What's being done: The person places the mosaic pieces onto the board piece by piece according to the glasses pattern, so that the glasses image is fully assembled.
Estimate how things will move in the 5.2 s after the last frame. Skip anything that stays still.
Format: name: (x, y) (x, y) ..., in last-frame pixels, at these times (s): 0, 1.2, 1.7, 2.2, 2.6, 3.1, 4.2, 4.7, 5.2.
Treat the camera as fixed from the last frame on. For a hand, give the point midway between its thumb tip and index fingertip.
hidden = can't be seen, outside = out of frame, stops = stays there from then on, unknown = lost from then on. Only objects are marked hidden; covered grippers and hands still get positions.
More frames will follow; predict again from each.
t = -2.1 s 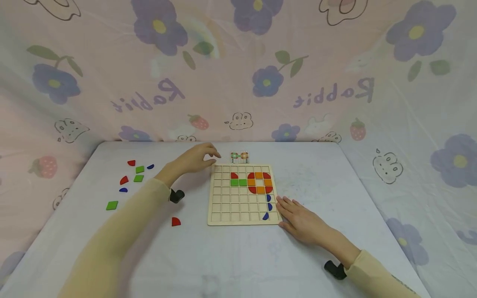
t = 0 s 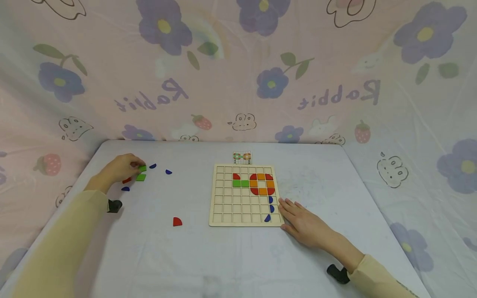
green square tile: (142, 169) (171, 163) (201, 166) (220, 170) (225, 173) (227, 176) stops
left hand: (142, 169) (171, 165) (201, 168) (221, 172) (227, 174) (230, 177) (230, 175) (209, 159) (165, 156)

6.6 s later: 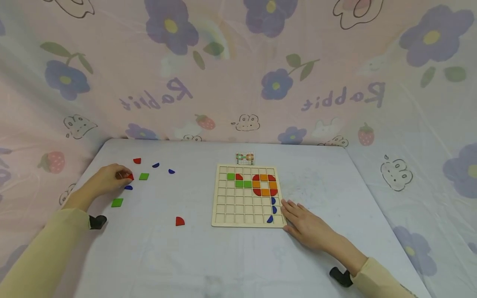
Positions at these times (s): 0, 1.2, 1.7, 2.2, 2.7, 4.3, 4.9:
red quarter-circle tile: (130, 176) (144, 166) (173, 160) (199, 158) (216, 167) (224, 176) (223, 176)
left hand: (131, 179) (146, 168) (174, 162) (200, 161) (219, 169) (227, 174) (194, 160)

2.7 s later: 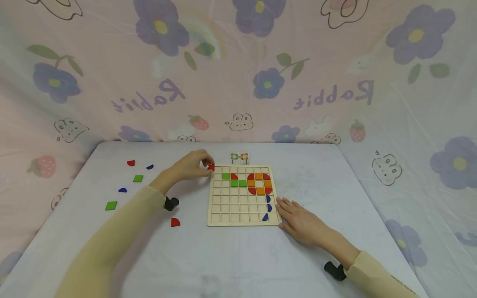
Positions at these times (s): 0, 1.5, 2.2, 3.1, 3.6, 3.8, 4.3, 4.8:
red quarter-circle tile: (211, 167) (219, 176) stops
green square tile: (138, 178) (138, 178) (138, 178) (138, 178) (138, 179) (138, 178) (141, 176) (159, 166)
left hand: (213, 169) (222, 174) (188, 160) (139, 176) (138, 180) (138, 180) (142, 177) (158, 168)

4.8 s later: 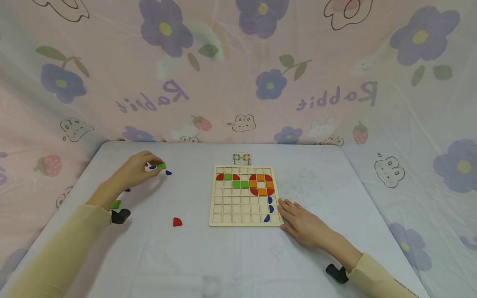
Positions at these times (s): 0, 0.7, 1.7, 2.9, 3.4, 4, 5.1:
green square tile: (162, 166) (194, 168) (219, 183) stops
left hand: (161, 168) (195, 171) (221, 185) (221, 186) (216, 181) (174, 176) (133, 162)

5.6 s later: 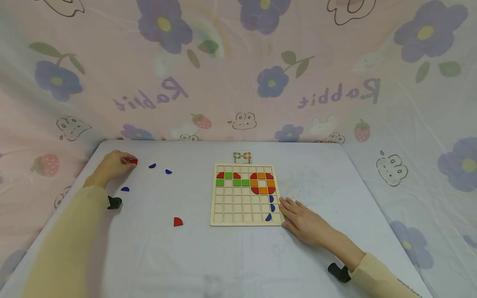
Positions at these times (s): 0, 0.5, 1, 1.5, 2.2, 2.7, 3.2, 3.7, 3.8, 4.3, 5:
red quarter-circle tile: (134, 161) (134, 162) (138, 161) (158, 162) (198, 176) (215, 186) (219, 190) stops
left hand: (134, 163) (135, 164) (140, 164) (158, 165) (200, 180) (218, 190) (224, 194) (224, 194) (224, 194) (224, 193) (206, 183)

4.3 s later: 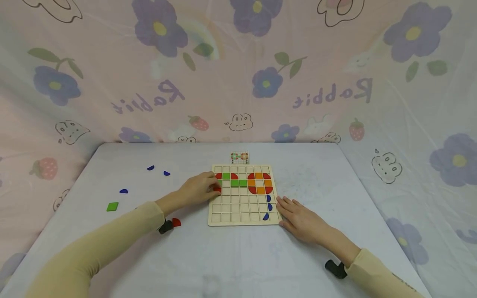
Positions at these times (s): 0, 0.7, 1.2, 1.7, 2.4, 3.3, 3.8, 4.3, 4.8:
green square tile: (113, 206) (113, 206) (113, 206) (113, 206) (111, 207) (118, 203) (146, 190) (179, 183) (213, 183)
left hand: (222, 193) (203, 184) (160, 179) (125, 192) (110, 210) (116, 205) (144, 193) (178, 187) (212, 185)

